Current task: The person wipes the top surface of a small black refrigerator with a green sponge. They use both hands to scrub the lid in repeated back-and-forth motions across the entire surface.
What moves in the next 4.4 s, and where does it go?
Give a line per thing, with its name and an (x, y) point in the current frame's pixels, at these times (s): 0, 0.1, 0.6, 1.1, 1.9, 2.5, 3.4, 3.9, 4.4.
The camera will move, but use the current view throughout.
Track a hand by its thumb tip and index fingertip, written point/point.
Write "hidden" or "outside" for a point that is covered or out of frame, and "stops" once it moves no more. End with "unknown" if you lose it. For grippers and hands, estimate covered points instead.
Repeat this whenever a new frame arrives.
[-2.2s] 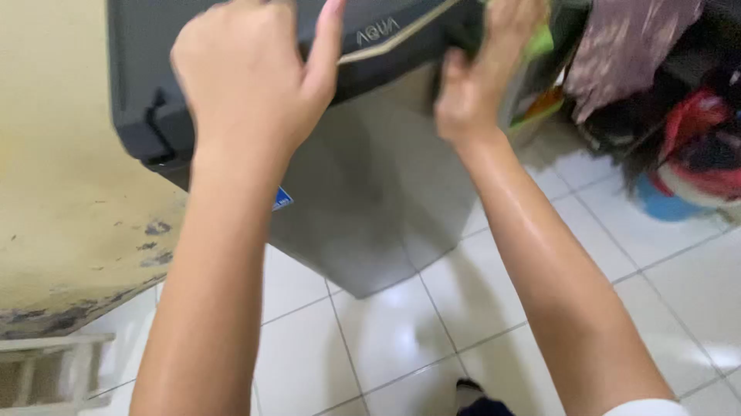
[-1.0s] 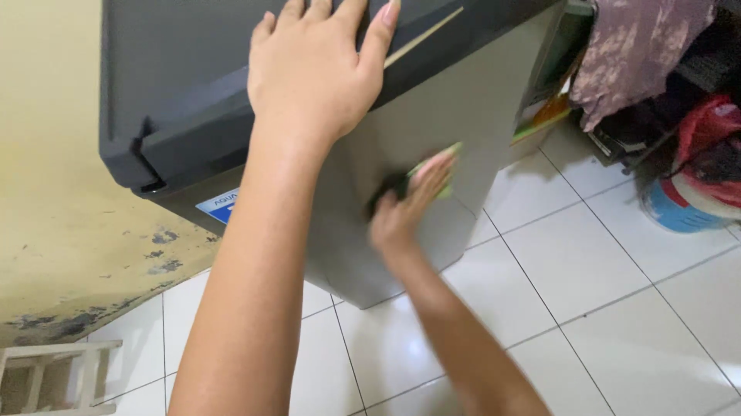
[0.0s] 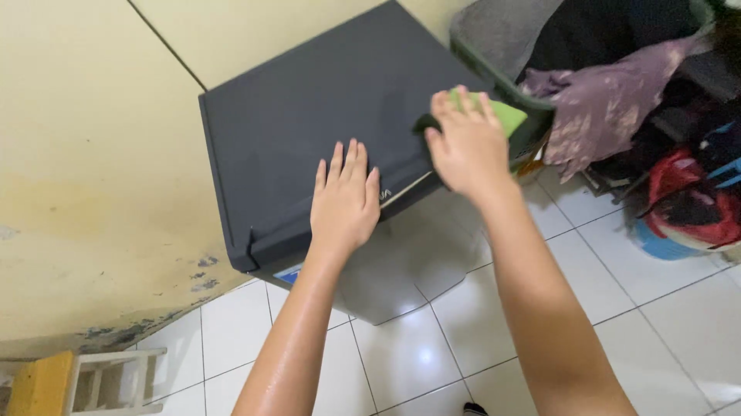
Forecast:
green sponge cloth: (477, 119) (485, 103) (500, 100) (352, 201) (456, 84) (306, 139) (294, 114) (286, 129) (358, 55)
left hand: (374, 169)/(363, 149) (366, 161)/(358, 142) (315, 162)/(324, 147) (284, 140)/(302, 149) (279, 141)/(291, 141) (239, 128)/(249, 115) (223, 123)/(237, 112) (214, 121)/(224, 117) (285, 133)/(265, 128)
right hand: (421, 135)/(430, 105) (431, 123)/(444, 89) (442, 137)/(452, 94) (329, 247)/(309, 197) (406, 113)/(413, 81) (295, 174)/(275, 161) (295, 154)/(264, 139) (274, 179)/(251, 151) (318, 71)/(335, 45)

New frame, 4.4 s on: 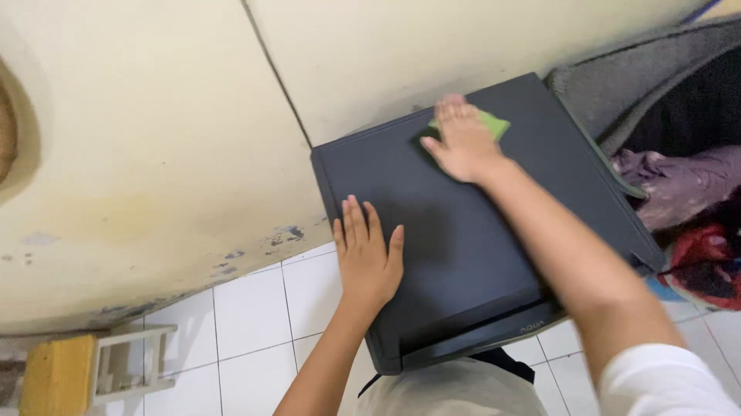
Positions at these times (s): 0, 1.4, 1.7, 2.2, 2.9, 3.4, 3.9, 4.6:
green sponge cloth: (463, 133) (510, 109) (565, 206) (494, 155) (487, 160) (481, 120) (482, 226) (469, 228)
left hand: (402, 229)/(368, 205) (463, 174)/(436, 145) (460, 172)/(428, 147) (450, 171)/(427, 151) (436, 173)/(423, 154) (430, 177)/(418, 156) (403, 167)/(392, 149) (397, 171)/(393, 151)
right hand: (421, 143)/(435, 109) (488, 141)/(475, 105) (571, 239)/(527, 219) (486, 193)/(462, 158) (468, 197)/(450, 154) (452, 147)/(443, 111) (483, 262)/(446, 234) (469, 265)/(434, 234)

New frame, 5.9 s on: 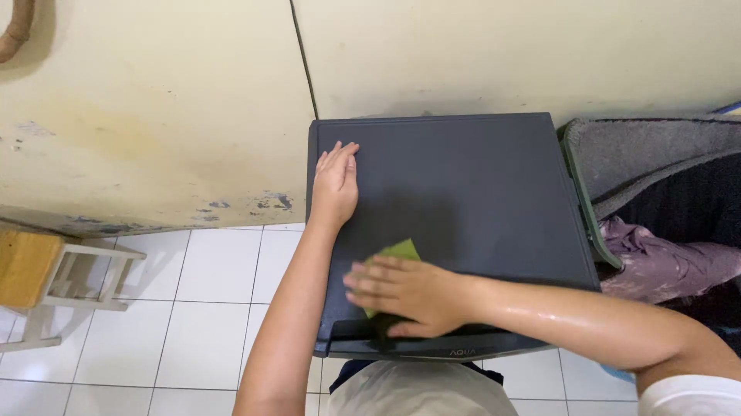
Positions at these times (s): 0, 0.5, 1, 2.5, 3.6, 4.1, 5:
green sponge cloth: (391, 280) (396, 182) (411, 149) (393, 217) (447, 277) (376, 256) (444, 247)
left hand: (351, 158)/(359, 147) (340, 154)/(350, 139) (335, 150)/(351, 135) (424, 244)/(412, 204) (465, 323)/(477, 282) (393, 293)/(403, 253) (449, 283)/(459, 265)
right hand: (385, 323)/(350, 285) (371, 213)/(365, 170) (385, 152)/(391, 113) (503, 181)/(485, 159) (504, 182)/(490, 157) (503, 185)/(493, 163) (497, 185)/(493, 163)

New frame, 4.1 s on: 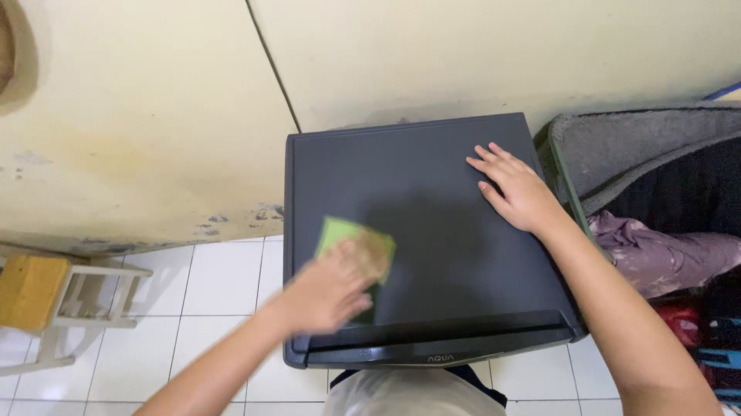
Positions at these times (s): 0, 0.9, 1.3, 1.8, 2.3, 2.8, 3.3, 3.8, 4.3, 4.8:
green sponge cloth: (353, 260) (419, 247) (422, 196) (375, 149) (459, 224) (490, 235) (401, 140) (498, 175) (479, 139) (476, 138)
left hand: (371, 296)/(381, 256) (425, 284)/(435, 265) (448, 237)/(450, 208) (411, 169)/(405, 138) (476, 263)/(483, 233) (511, 274)/(517, 239) (434, 154)/(428, 122) (520, 203)/(529, 164) (514, 154)/(503, 119) (510, 147)/(497, 117)
right hand: (479, 183)/(470, 162) (474, 183)/(470, 161) (479, 179)/(474, 160) (492, 174)/(475, 158) (496, 169)/(479, 155) (518, 155)/(497, 144) (466, 222)/(463, 188) (475, 281)/(479, 284) (466, 284)/(461, 269) (464, 288)/(459, 269)

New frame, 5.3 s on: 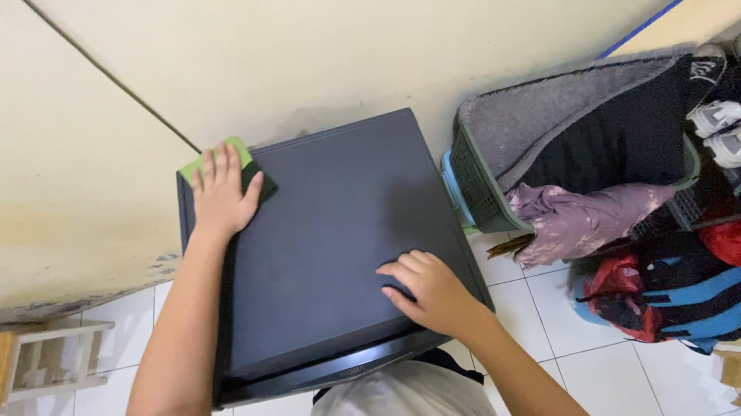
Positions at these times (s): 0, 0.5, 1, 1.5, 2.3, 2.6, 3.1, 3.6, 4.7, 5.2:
green sponge cloth: (226, 174) (345, 249) (297, 280) (227, 192) (243, 181) (344, 284) (284, 169) (294, 182) (387, 277) (382, 181)
left hand: (267, 174)/(240, 146) (366, 277)/(364, 239) (317, 316)/(321, 276) (263, 204)/(253, 172) (283, 186)/(266, 158) (359, 331)/(373, 290) (321, 193)/(314, 161) (329, 213)/(328, 176) (397, 325)/(413, 291) (415, 216)/(414, 190)
right hand: (384, 288)/(380, 274) (392, 275)/(390, 257) (395, 272)/(390, 255) (398, 270)/(395, 254) (398, 274)/(394, 255) (403, 264)/(396, 246) (397, 271)/(393, 251) (415, 255)/(412, 224) (425, 247)/(425, 220) (455, 193)/(441, 183)

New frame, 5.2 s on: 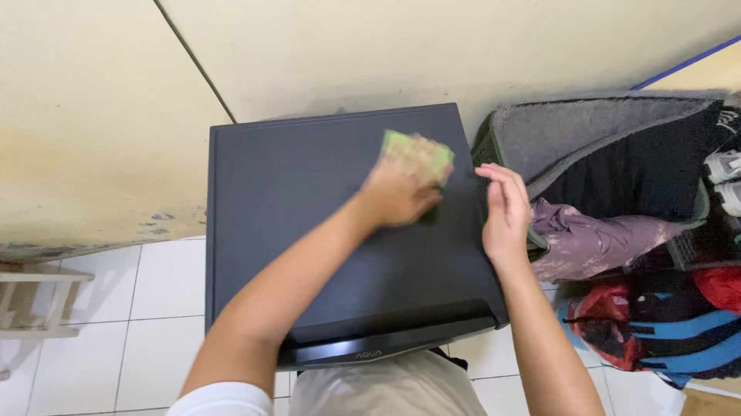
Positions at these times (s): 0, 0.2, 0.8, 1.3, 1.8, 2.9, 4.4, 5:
green sponge cloth: (416, 165) (456, 259) (451, 189) (433, 149) (281, 137) (330, 227) (441, 116) (419, 224)
left hand: (445, 204)/(446, 179) (460, 296)/(483, 276) (458, 227)/(481, 196) (452, 186)/(461, 153) (322, 157)/(314, 129) (359, 263)/(360, 222) (273, 185)/(250, 156) (338, 170)/(309, 141)
right hand: (494, 184)/(481, 173) (503, 189)/(483, 182) (420, 286)/(450, 302) (426, 286)/(459, 301) (454, 261)/(465, 296) (340, 309)/(338, 251) (400, 121)/(410, 106) (419, 255)/(391, 228)

